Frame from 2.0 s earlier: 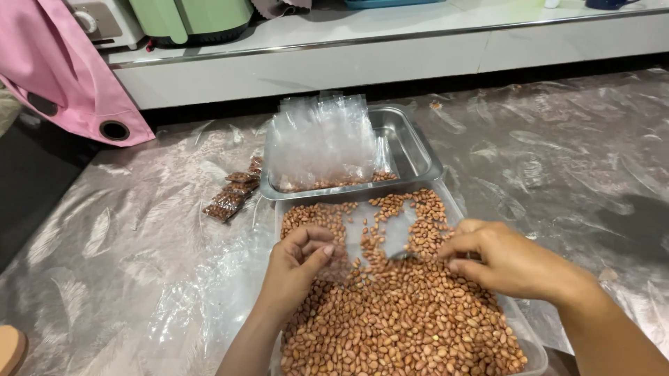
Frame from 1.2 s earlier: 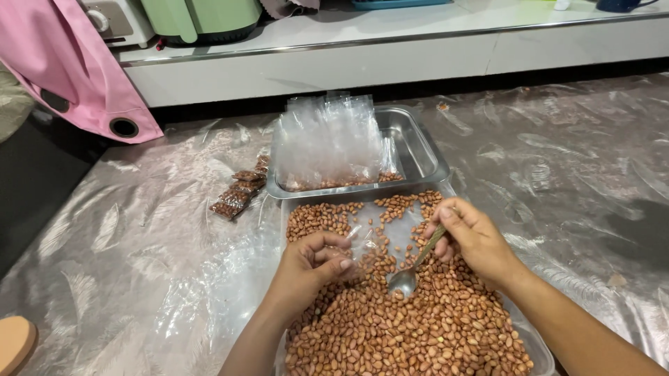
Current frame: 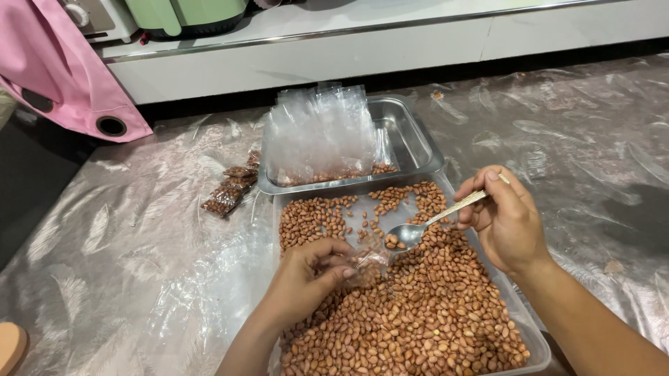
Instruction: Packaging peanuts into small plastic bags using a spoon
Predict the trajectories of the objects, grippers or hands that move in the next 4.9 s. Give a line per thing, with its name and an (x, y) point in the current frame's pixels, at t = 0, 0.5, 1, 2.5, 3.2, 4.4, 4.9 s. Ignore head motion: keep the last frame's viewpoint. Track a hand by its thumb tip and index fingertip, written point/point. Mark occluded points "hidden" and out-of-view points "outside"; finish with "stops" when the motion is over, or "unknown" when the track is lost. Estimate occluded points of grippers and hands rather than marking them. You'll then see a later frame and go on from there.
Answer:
metal spoon with gold handle: (441, 215) (430, 197) (406, 239) (415, 201) (401, 279) stops
small clear plastic bag: (366, 267) (353, 278) (361, 284) (354, 282) (361, 274) (366, 263) (394, 156)
left hand: (349, 272)/(357, 259) (343, 272)/(352, 242) (348, 273)/(359, 256) (343, 273)/(347, 249) (351, 264)/(343, 257) (371, 279)/(361, 271) (358, 272)/(361, 260)
right hand: (491, 175)/(479, 183) (502, 171)/(487, 176) (435, 203)/(421, 216) (476, 182)/(459, 188) (410, 264)/(397, 259) (378, 266)/(373, 265) (407, 156)/(408, 157)

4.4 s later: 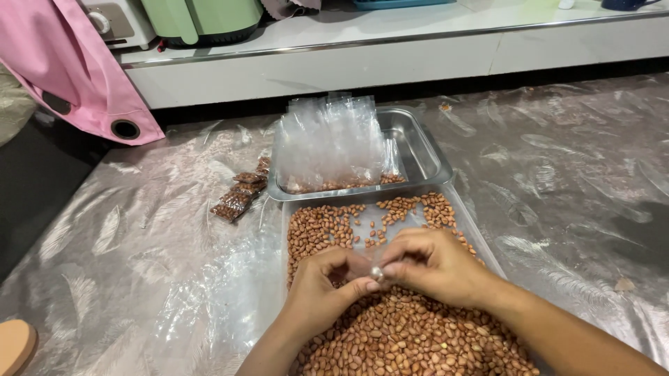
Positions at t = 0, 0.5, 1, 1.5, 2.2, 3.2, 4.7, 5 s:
metal spoon with gold handle: (408, 289) (408, 289) (408, 289) (408, 289) (396, 279) (423, 238) (427, 242) (429, 245)
small clear plastic bag: (374, 272) (402, 166) (387, 170) stops
small clear plastic bag: hidden hidden hidden hidden (243, 268) (326, 291) (353, 286) (354, 285)
left hand: (378, 287)/(369, 279) (366, 280)/(368, 268) (366, 288)/(367, 279) (247, 272)/(223, 270) (246, 289)/(219, 262) (319, 255)/(315, 231) (340, 296)/(355, 266) (340, 295)/(353, 264)
right hand: (386, 275)/(381, 274) (415, 167)/(415, 167) (388, 186)/(399, 178) (410, 200)/(412, 177) (426, 279)/(430, 277) (455, 207)/(442, 212) (477, 199)/(455, 209) (490, 198)/(467, 209)

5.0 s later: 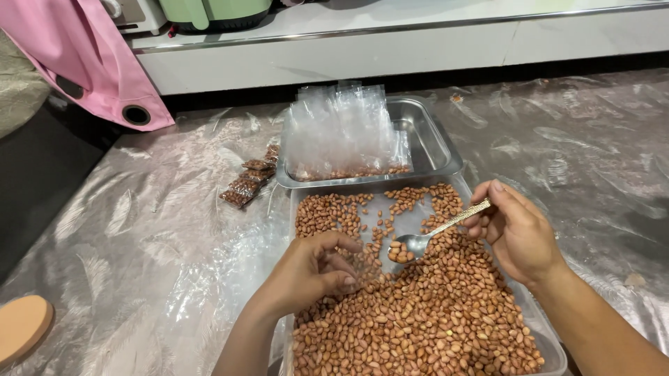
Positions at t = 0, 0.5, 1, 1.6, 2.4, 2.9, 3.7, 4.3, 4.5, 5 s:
metal spoon with gold handle: (437, 231) (431, 235) (430, 234) (433, 206) (424, 222) (437, 223) (430, 228) (407, 241) (412, 224) (409, 239)
small clear plastic bag: (361, 269) (364, 271) (367, 270) (353, 266) (355, 267) (360, 265) (360, 270) (364, 275) (367, 274) (343, 245)
left hand: (347, 279)/(360, 249) (347, 283)/(360, 256) (351, 280)/(364, 257) (350, 256)/(352, 224) (352, 265)/(362, 242) (354, 269)/(362, 243) (356, 268)/(365, 241) (358, 281)/(369, 230) (357, 277)/(368, 228) (336, 232)/(335, 223)
right hand: (499, 186)/(475, 197) (491, 193)/(465, 204) (483, 197)/(460, 210) (478, 190)/(457, 191) (474, 191)/(454, 198) (504, 181)/(480, 195) (493, 192)/(470, 206) (460, 228)/(436, 229) (471, 207)/(447, 210) (438, 235)/(421, 225)

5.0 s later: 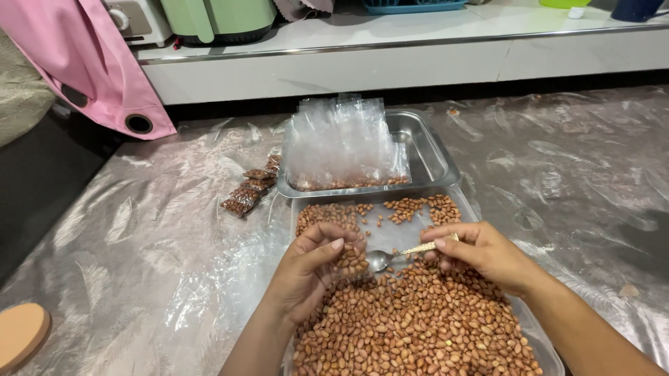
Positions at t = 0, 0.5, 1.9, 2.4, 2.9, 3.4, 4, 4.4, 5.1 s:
metal spoon with gold handle: (410, 251) (408, 281) (408, 281) (408, 281) (408, 281) (408, 281) (408, 284) (428, 252) (426, 254)
small clear plastic bag: (348, 256) (362, 267) (439, 94) (393, 108) (398, 99) (402, 122) stops
small clear plastic bag: hidden hidden hidden hidden hidden hidden (240, 233) (363, 277) (367, 303)
left hand: (340, 243)/(339, 234) (359, 258)/(353, 249) (355, 253)/(356, 244) unknown
right hand: (440, 247)/(422, 237) (424, 274)/(411, 272) (448, 115)/(445, 114) (400, 127)/(403, 117) (419, 134)/(428, 110) (463, 266)/(460, 246) (440, 300)/(442, 294) (450, 243)/(444, 239) (462, 223)/(444, 234)

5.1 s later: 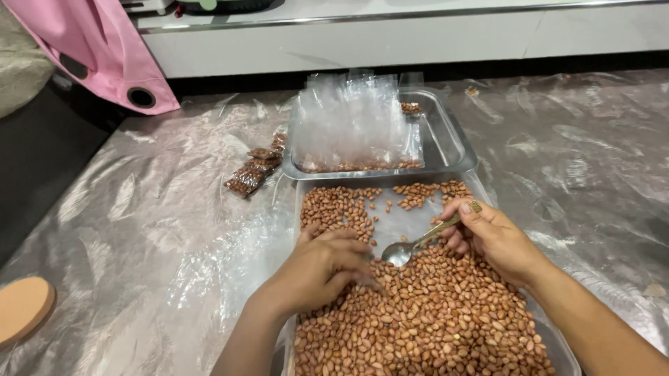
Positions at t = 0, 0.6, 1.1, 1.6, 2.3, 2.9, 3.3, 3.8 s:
metal spoon with gold handle: (426, 237) (453, 229) (447, 228) (448, 203) (425, 229) (431, 223) (441, 201) (416, 260)
small clear plastic bag: (361, 284) (371, 266) (378, 273) (354, 260) (353, 264) (366, 270) (348, 244) (345, 247)
left hand: (358, 275)/(375, 286) (353, 268)/(368, 247) (365, 273)/(377, 254) (352, 262)/(364, 223) (348, 273)/(362, 225) (362, 279)/(380, 234) (353, 246)/(355, 216) (349, 237)/(351, 226)
right hand: (466, 206)/(446, 217) (499, 194)/(479, 203) (496, 197)/(475, 207) (497, 195)/(474, 197) (469, 206)/(449, 212) (481, 215)/(463, 216) (512, 188)/(474, 194) (445, 253)/(434, 255)

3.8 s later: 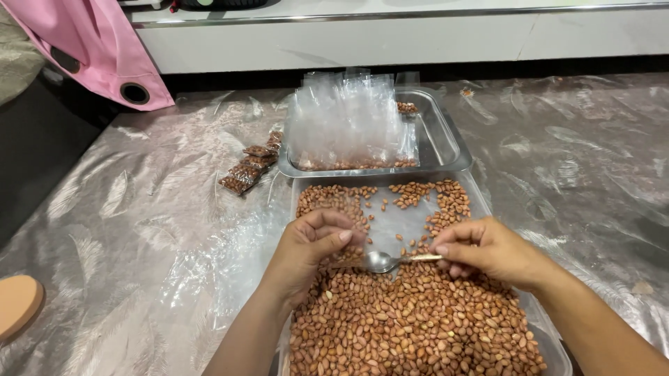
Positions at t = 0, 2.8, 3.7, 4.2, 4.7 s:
small clear plastic bag: (343, 245) (412, 81) (409, 98) stops
small clear plastic bag: hidden hidden (278, 253) (274, 249) (295, 208)
right hand: (442, 252)/(431, 254) (415, 95)/(434, 71) (433, 272)/(438, 267) (434, 273)/(438, 271) (435, 265)/(439, 265)

